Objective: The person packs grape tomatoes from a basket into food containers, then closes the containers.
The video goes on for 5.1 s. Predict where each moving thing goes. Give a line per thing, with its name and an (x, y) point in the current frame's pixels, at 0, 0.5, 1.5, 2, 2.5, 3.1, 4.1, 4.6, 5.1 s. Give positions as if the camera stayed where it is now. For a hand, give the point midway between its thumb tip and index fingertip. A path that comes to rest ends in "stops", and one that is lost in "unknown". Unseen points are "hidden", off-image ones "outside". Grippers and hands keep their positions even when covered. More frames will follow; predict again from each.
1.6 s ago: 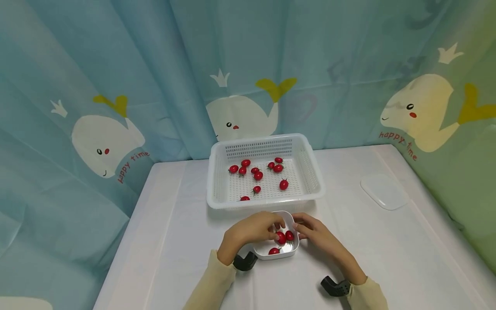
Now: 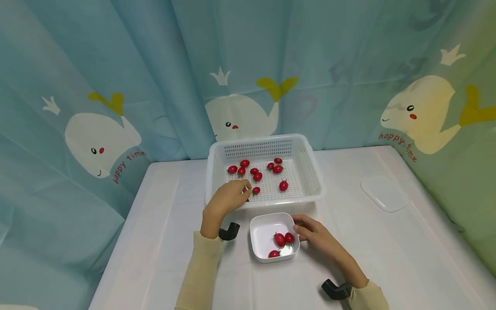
red grape tomato: (247, 201) (247, 201) (252, 199) (255, 197) (256, 191) (250, 170) (269, 190) (281, 222) (281, 229)
left hand: (250, 191) (247, 192) (252, 197) (256, 198) (257, 192) (251, 172) (272, 193) (283, 224) (284, 231)

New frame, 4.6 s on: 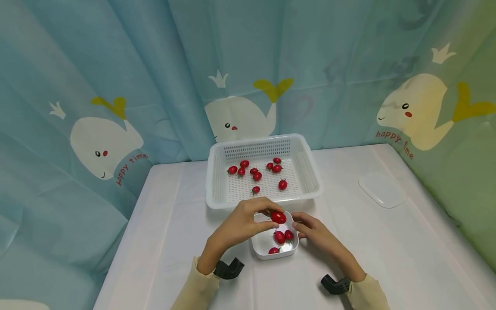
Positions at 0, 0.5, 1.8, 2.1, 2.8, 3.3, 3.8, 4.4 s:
red grape tomato: (278, 217) (279, 225) (277, 242) (275, 244) stops
left hand: (281, 220) (283, 227) (278, 244) (277, 245) (275, 243) (278, 234) (276, 209) (267, 187)

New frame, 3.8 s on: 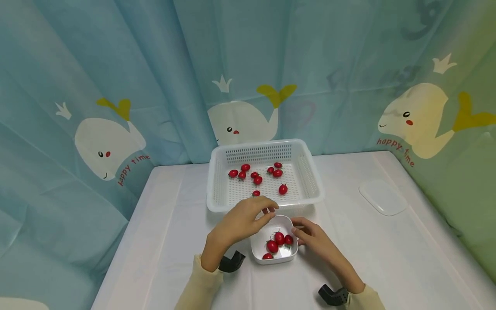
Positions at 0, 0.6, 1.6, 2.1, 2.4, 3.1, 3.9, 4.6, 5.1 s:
red grape tomato: (256, 193) (256, 193) (256, 193) (258, 194) (258, 196) (260, 198) (261, 187) (259, 182) (262, 193)
left hand: (276, 213) (267, 191) (263, 191) (260, 197) (259, 197) (260, 200) (262, 189) (259, 183) (263, 196)

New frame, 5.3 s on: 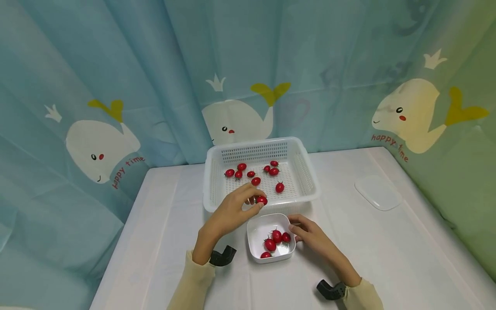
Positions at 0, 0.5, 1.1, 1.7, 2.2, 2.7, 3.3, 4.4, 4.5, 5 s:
red grape tomato: (262, 201) (269, 219) (275, 233) (278, 245) stops
left hand: (264, 204) (270, 221) (275, 237) (281, 246) (281, 248) (279, 247) (283, 236) (275, 190) (274, 186) (265, 172)

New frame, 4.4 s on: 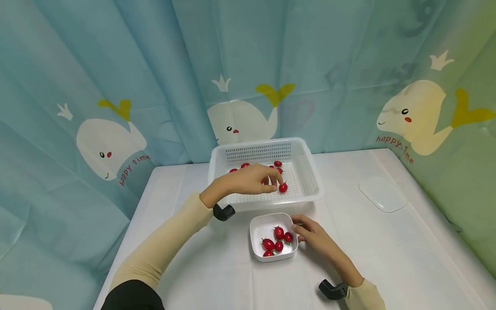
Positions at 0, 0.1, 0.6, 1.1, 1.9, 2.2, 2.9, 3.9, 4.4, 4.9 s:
red grape tomato: (259, 180) (259, 180) (259, 180) (259, 180) (263, 181) (265, 180) (272, 177) (276, 218) (270, 224) (268, 226)
left hand: (278, 189) (277, 185) (269, 171) (263, 176) (263, 185) (265, 184) (275, 180) (281, 220) (275, 228) (272, 230)

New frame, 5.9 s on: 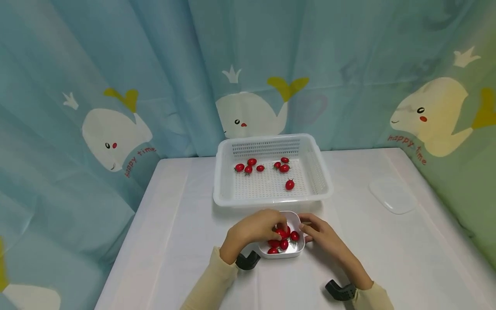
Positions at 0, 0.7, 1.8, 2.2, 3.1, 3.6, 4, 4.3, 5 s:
left hand: (283, 238) (282, 236) (291, 211) (299, 186) (295, 186) (293, 188) (290, 188) (290, 191) (291, 179)

